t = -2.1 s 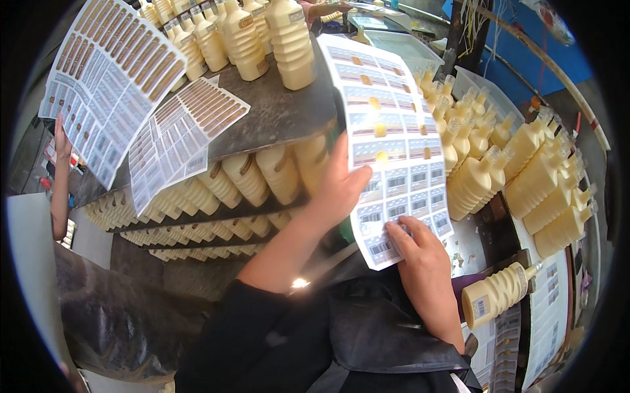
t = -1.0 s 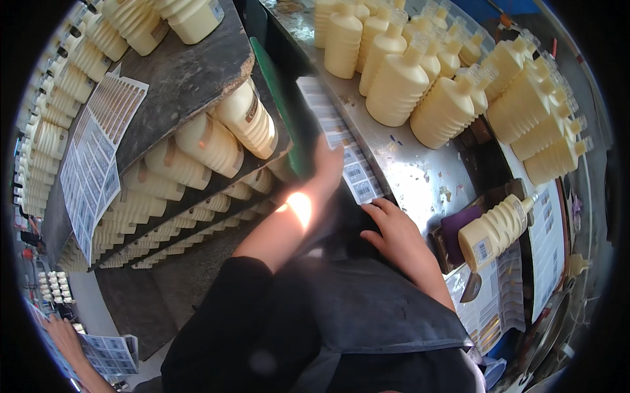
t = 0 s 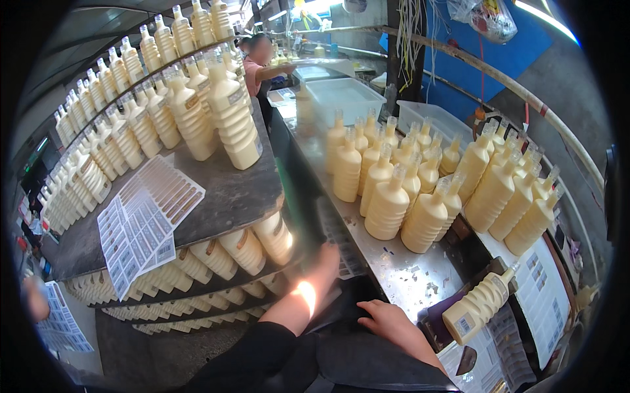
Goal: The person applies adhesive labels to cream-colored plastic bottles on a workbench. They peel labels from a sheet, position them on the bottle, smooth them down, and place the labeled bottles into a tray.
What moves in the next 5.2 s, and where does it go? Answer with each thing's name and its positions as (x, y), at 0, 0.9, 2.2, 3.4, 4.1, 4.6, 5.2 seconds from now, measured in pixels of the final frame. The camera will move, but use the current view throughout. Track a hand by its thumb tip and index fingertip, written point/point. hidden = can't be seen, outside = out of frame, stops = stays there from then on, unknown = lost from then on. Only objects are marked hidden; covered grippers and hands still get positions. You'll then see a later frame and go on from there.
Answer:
stack of gold and silver label sheets: (146, 218) (146, 218) (196, 231) (200, 219) (197, 227) (220, 240) (199, 244)
left hand: (335, 243)/(331, 241) (224, 268)/(216, 260) (225, 291)/(223, 280) (256, 287)/(260, 267) (258, 280)/(265, 263) (163, 296)/(168, 274) (171, 307)/(161, 282)
right hand: (360, 320)/(359, 303) (346, 318)/(344, 303) (225, 262)/(223, 259) (252, 245)/(247, 231) (245, 279)/(227, 252) (286, 257)/(285, 234) (284, 236)/(281, 213)

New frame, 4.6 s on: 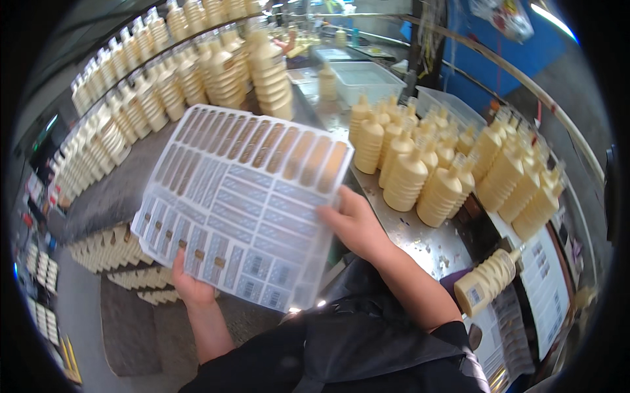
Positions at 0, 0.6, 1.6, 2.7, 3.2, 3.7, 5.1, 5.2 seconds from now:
stack of gold and silver label sheets: (241, 201) (214, 206) (319, 130) (515, 233) (499, 243) (409, 151) (361, 287) (359, 288)
left hand: (180, 252)/(187, 231) (189, 261)/(181, 237) (234, 209)/(226, 182) (426, 198)/(429, 188) (431, 208)/(423, 182) (349, 192)/(375, 191) (299, 282)/(319, 269) (299, 280)/(319, 266)
right hand: (317, 208)/(315, 188) (318, 185)/(313, 168) (400, 202)/(389, 180) (496, 306)/(500, 293) (484, 317)/(489, 308) (423, 317)/(425, 302) (392, 326)/(396, 315) (379, 327)/(384, 314)

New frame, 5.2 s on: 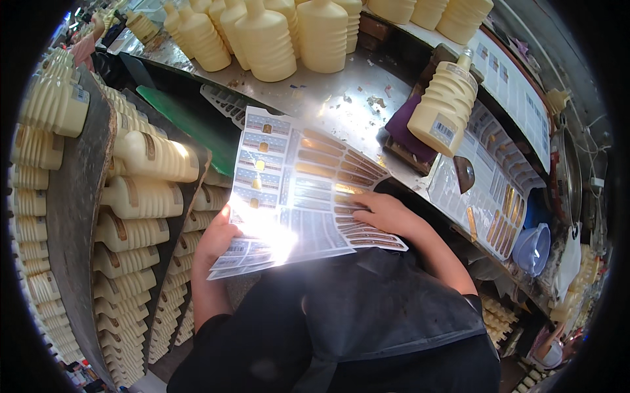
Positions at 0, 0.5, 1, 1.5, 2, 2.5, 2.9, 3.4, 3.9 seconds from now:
stack of gold and silver label sheets: (300, 196) (292, 197) (292, 191) (298, 177) (281, 137) (240, 107) (233, 105) (227, 96) (252, 117)
left hand: (239, 233)/(248, 200) (242, 238)/(249, 204) (235, 232)/(242, 195) (252, 197)/(254, 172) (276, 139)/(268, 124) (271, 110)/(283, 102) (269, 113)/(276, 108) (276, 111)/(268, 108) (274, 131)/(257, 124)
right hand: (355, 215)/(350, 197) (333, 186)/(334, 159) (353, 190)/(350, 172) (392, 181)/(374, 187) (401, 202)/(395, 199) (395, 212)/(389, 208) (392, 210)/(386, 206) (378, 207)/(375, 205) (333, 170)/(324, 151)

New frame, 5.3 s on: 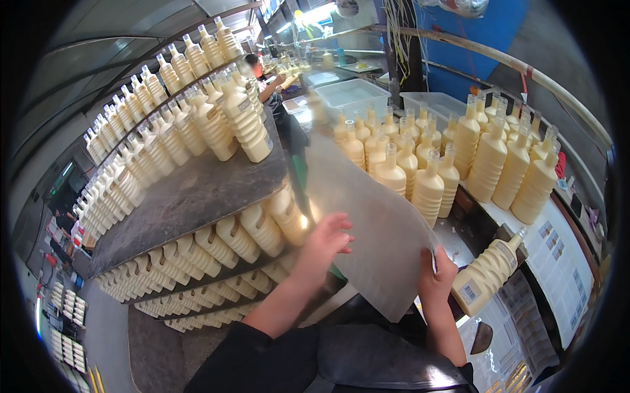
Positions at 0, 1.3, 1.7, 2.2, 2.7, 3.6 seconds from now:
stack of gold and silver label sheets: (372, 226) (393, 212) (394, 224) (384, 224) (432, 213) (393, 212)
green plastic board: (300, 182) (300, 182) (313, 202) (313, 187) (320, 190) (305, 184)
left hand: (347, 237)/(345, 216) (343, 275)/(339, 278) (333, 256)/(328, 259) (346, 261)/(339, 252) (338, 227)/(328, 211) (323, 231)/(326, 201)
right hand: (423, 250)/(423, 239) (449, 258)/(448, 251) (452, 267)/(450, 265) (441, 266)/(442, 259) (492, 268)/(498, 257) (440, 266)/(444, 254)

